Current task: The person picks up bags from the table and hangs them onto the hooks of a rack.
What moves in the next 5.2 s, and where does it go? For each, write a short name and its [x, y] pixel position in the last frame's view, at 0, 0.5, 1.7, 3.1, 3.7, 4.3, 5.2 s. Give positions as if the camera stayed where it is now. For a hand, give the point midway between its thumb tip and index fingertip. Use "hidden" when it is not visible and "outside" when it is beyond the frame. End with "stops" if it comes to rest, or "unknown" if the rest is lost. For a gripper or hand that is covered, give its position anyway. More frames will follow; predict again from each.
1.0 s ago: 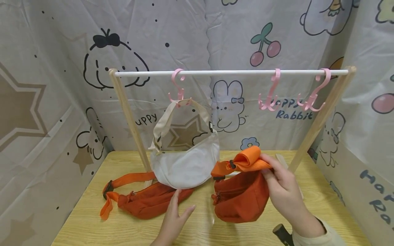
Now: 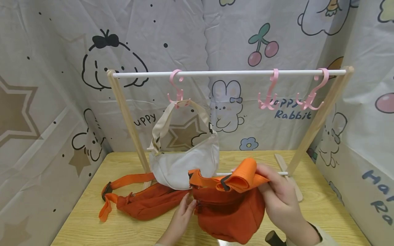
orange waist bag: [230, 210] [230, 216] [224, 200] [206, 194] [207, 193] [210, 196] [222, 204]
left hand: [189, 192] [190, 193] [171, 182] [164, 173] [166, 175] [166, 180] [174, 191]
right hand: [246, 171] [249, 176] [268, 174] [250, 196] [226, 200] [239, 189] [248, 155]

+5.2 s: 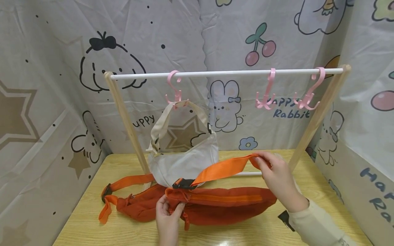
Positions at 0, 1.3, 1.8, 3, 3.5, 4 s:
orange waist bag: [222, 204] [248, 189] [243, 196] [232, 196] [231, 186] [235, 175]
left hand: [174, 192] [192, 199] [205, 175] [199, 152] [195, 140] [199, 129]
right hand: [247, 155] [245, 137] [244, 138] [258, 145] [262, 144] [273, 126]

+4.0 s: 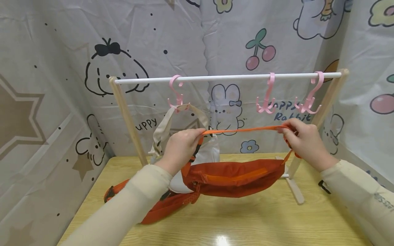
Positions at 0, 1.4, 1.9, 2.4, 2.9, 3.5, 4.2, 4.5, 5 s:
orange waist bag: [235, 178] [241, 157] [236, 156] [238, 153] [240, 149] [241, 148] [244, 147] [245, 149] [245, 156]
left hand: [201, 132] [202, 114] [199, 107] [199, 102] [199, 97] [201, 98] [203, 98] [205, 100] [207, 109]
right hand: [273, 129] [277, 100] [271, 100] [272, 101] [273, 100] [273, 100] [272, 102] [273, 102] [274, 106]

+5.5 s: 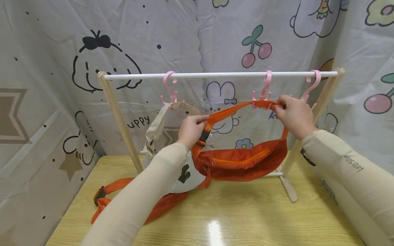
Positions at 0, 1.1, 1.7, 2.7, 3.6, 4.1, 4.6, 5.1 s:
orange waist bag: [241, 161] [247, 169] [242, 168] [238, 168] [247, 156] stops
left hand: [205, 118] [213, 142] [211, 146] [202, 160] [190, 178] [183, 186] [174, 193] [168, 198]
right hand: [269, 108] [261, 121] [262, 130] [264, 152] [266, 167] [261, 172] [256, 174] [254, 175]

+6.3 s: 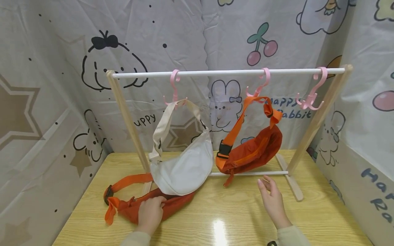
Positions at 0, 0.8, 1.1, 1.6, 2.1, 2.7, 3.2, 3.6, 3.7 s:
orange waist bag: [153, 204] [147, 206] [142, 204] [146, 203] [157, 197] [161, 186] [170, 179] [171, 174] [171, 173]
left hand: [162, 200] [148, 201] [135, 196] [128, 193] [134, 186] [131, 178] [134, 174] [139, 175] [140, 176]
right hand: [254, 176] [251, 178] [248, 178] [241, 181] [237, 183] [234, 184] [231, 185] [222, 188] [219, 189]

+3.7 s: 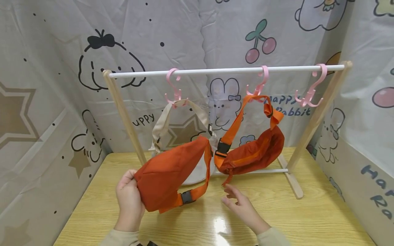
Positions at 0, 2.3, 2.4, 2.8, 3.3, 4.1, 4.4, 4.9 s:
orange waist bag: [170, 173] [197, 205] [202, 202] [238, 188] [227, 201] [228, 203] [222, 207] [222, 211]
right hand: [218, 188] [240, 139] [239, 134] [237, 134] [240, 136] [236, 142] [247, 146] [259, 149]

